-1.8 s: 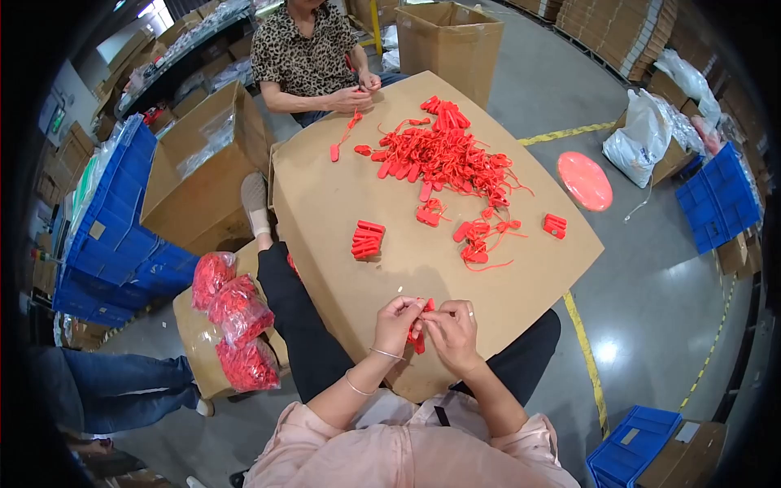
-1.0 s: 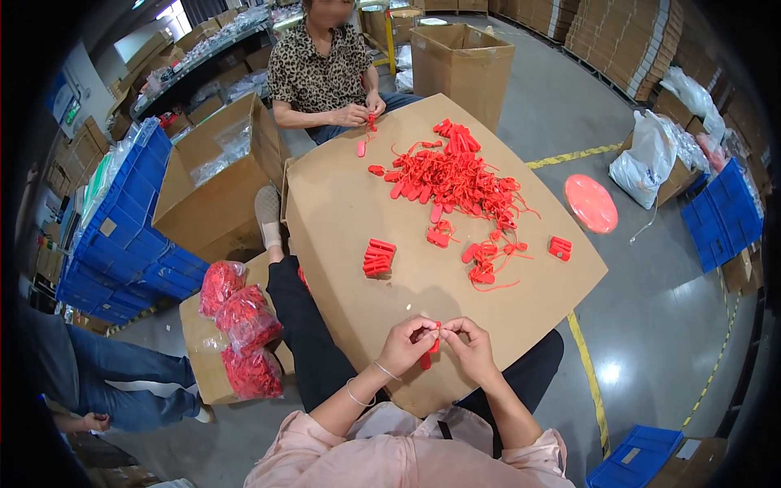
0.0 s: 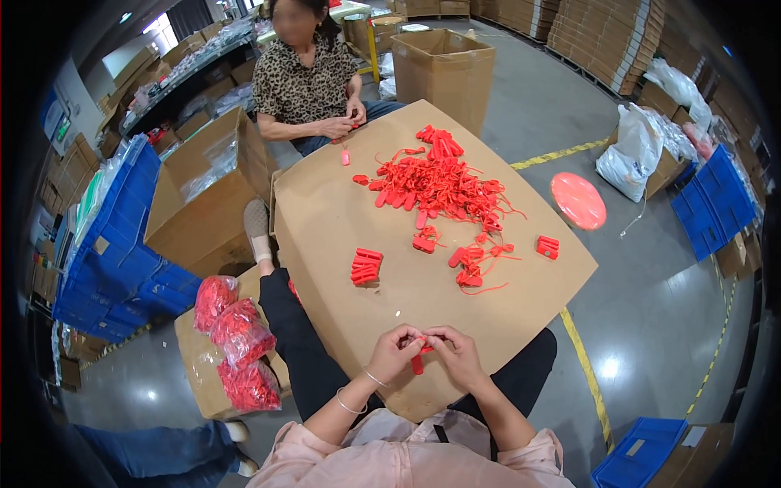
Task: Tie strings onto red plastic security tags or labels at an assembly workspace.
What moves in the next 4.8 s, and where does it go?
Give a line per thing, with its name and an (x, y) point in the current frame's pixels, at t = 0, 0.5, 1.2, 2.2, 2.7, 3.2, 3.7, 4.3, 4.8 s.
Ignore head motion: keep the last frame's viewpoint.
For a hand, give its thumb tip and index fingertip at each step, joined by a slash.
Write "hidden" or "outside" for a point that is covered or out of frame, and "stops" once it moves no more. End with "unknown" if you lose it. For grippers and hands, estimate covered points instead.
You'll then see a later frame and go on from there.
red plastic tags joined by a string: (421, 354) (432, 363) (421, 366) (427, 346) (420, 340) (410, 335) (412, 344) (415, 351) (436, 292)
left hand: (421, 341)/(423, 339) (430, 349)/(429, 358) (417, 356)/(415, 362) (425, 352)/(427, 339) (421, 344)/(417, 329) (406, 334)/(408, 325) (403, 351)/(403, 344) (413, 352)/(414, 347) (380, 350)/(385, 345)
right hand: (434, 337)/(430, 334) (432, 340)/(429, 337) (433, 366)/(427, 359) (437, 338)/(433, 332) (436, 332)/(434, 325) (412, 366)/(414, 356) (437, 333)/(433, 323) (428, 343)/(424, 341) (450, 278)/(434, 283)

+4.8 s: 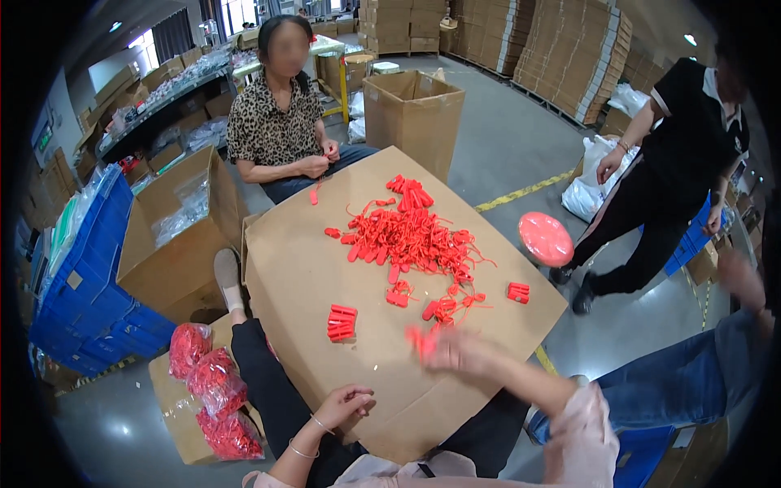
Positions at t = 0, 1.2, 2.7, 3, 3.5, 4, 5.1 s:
tangled pile of red stringed tags: (411, 239) (411, 239) (435, 302) (427, 288) (437, 262) (452, 254) (435, 294)
left hand: (367, 398)/(372, 393) (399, 374)/(398, 367) (410, 281)/(414, 263) (398, 267)/(401, 243) (367, 229)/(369, 211) (372, 181)/(384, 164) (373, 240)/(370, 234)
right hand: (435, 329)/(419, 334) (472, 287)/(478, 259) (444, 291)/(440, 279) (442, 285)/(442, 267) (487, 239)/(485, 231) (536, 205)/(533, 192) (448, 237)/(446, 237)

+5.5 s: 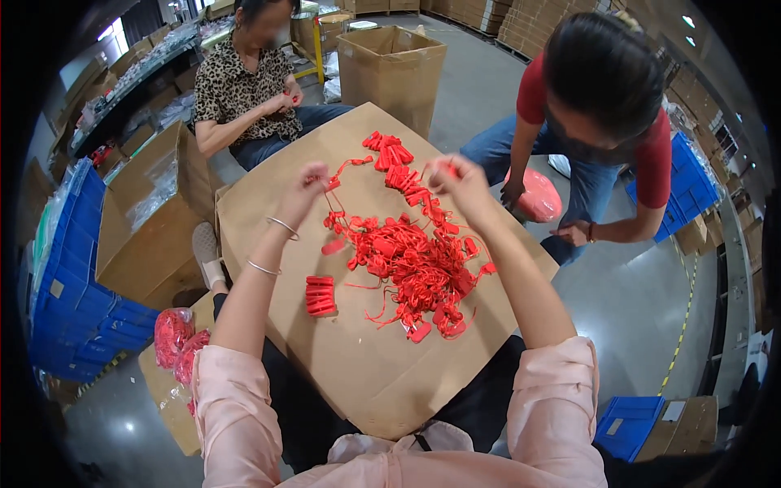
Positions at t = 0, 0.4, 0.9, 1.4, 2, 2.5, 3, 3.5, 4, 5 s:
tangled pile of red stringed tags: (417, 257) (412, 255) (423, 252) (424, 243) (403, 254) (412, 262) stops
red string with attached plastic tag: hidden hidden hidden hidden hidden hidden hidden (389, 266) (385, 355) (389, 366)
left hand: (323, 183)/(325, 169) (414, 295)/(415, 260) (374, 210)/(379, 214) (354, 180)/(366, 169) (421, 300)/(418, 286) (390, 342)/(377, 323) (363, 341)/(360, 329) (378, 264)/(378, 260) (360, 345)/(364, 345) (369, 373)/(366, 373)
right hand: (431, 170)/(431, 168) (426, 294)/(435, 274) (484, 204)/(468, 213) (537, 161)/(517, 161) (441, 277)/(437, 257) (468, 273)/(472, 266) (390, 298)/(392, 293) (408, 263)/(412, 257) (395, 355)/(392, 351) (404, 373)/(407, 368)

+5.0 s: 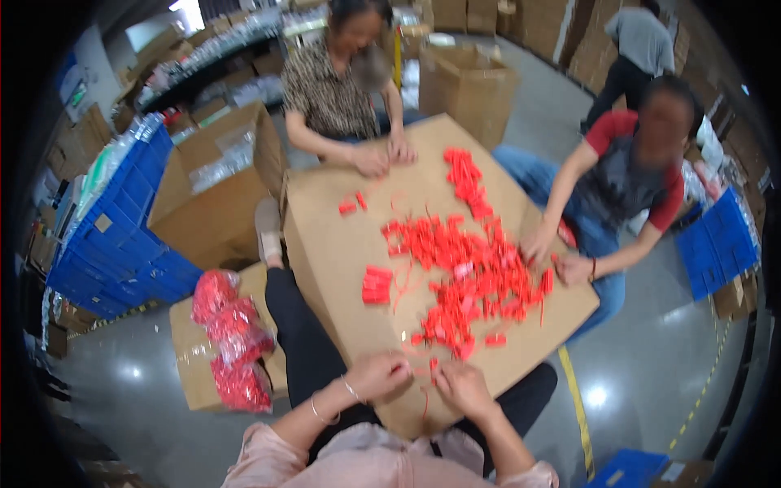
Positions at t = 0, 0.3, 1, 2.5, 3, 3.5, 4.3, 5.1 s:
red string with attached plastic tag: (426, 367) (425, 368) (429, 378) (422, 370) (421, 369) (414, 385) (410, 379) (409, 379)
red plastic tag: hidden hidden hidden (376, 303) (375, 300) (387, 319) (415, 377) (416, 379)
left hand: (406, 370)/(402, 370) (420, 372)/(420, 366) (418, 375)/(416, 373) (385, 324)/(380, 315) (380, 306)/(374, 303) (386, 316)/(382, 314) (409, 380)/(421, 371) (414, 382)/(425, 374)
right hand: (438, 377)/(442, 373) (427, 374)/(424, 369) (442, 380)/(447, 377) (467, 397)/(453, 382) (434, 397)/(429, 389) (437, 384)/(436, 383) (431, 381)/(432, 378) (429, 383)/(429, 378)

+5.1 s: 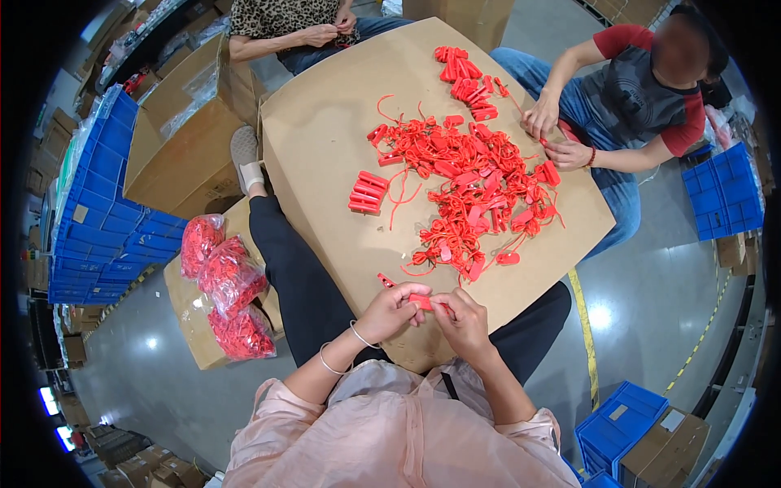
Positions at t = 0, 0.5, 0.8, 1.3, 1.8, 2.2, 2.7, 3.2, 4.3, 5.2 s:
red string with attached plastic tag: (412, 301) (413, 295) (413, 289) (423, 307) (414, 308) (414, 318) (419, 315) (424, 324) stops
red plastic tag: (421, 301) (426, 298) (444, 291) (444, 291) (438, 282) (443, 319) (424, 322) (434, 298) (430, 305) (434, 304)
left hand: (419, 304)/(430, 294) (427, 304)/(433, 280) (430, 291)/(439, 268) (439, 282)/(443, 272) (429, 281)/(433, 286) (437, 306)/(441, 307) (423, 272)/(430, 282) (432, 283)/(434, 281) (429, 290)/(430, 287) (433, 290)/(434, 287)
right hand: (436, 305)/(436, 299) (436, 304)/(439, 300) (445, 298)/(449, 295) (484, 269)/(480, 270) (444, 304)/(438, 298) (453, 290)/(447, 285) (440, 291)/(434, 290) (444, 293)/(444, 287) (439, 299)/(439, 292) (446, 288)/(440, 283)

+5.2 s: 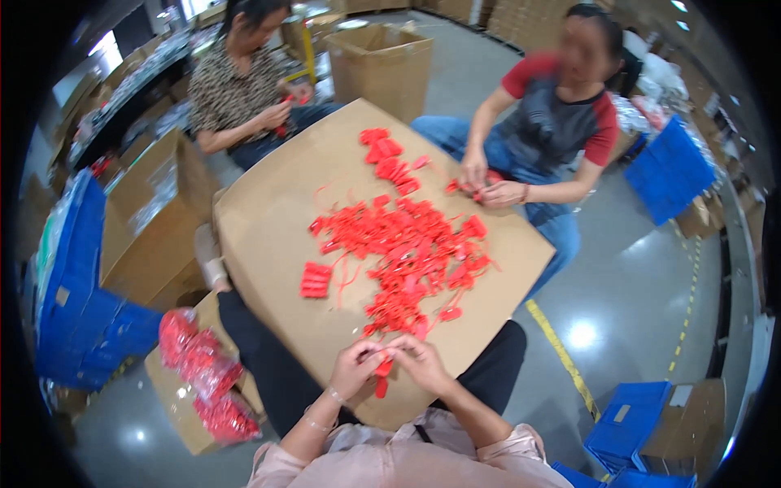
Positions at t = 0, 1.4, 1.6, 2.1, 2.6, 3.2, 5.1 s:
red string with attached plastic tag: (382, 382) (379, 378) (374, 379) (393, 347) (385, 341) (367, 365) (275, 284)
red plastic tag: (384, 367) (391, 365) (393, 350) (392, 346) (384, 340) (362, 340) (276, 277)
left hand: (382, 355)/(383, 353) (372, 366)/(377, 360) (372, 367)/(380, 360) (387, 353)/(384, 348) (372, 347)/(377, 341) (355, 346)/(355, 338) (274, 289)/(274, 282)
right hand: (392, 351)/(386, 348) (407, 367)/(403, 361) (403, 354)/(402, 346) (396, 351)/(392, 345) (391, 342)/(387, 337) (368, 373)/(370, 365) (381, 372)/(376, 365)

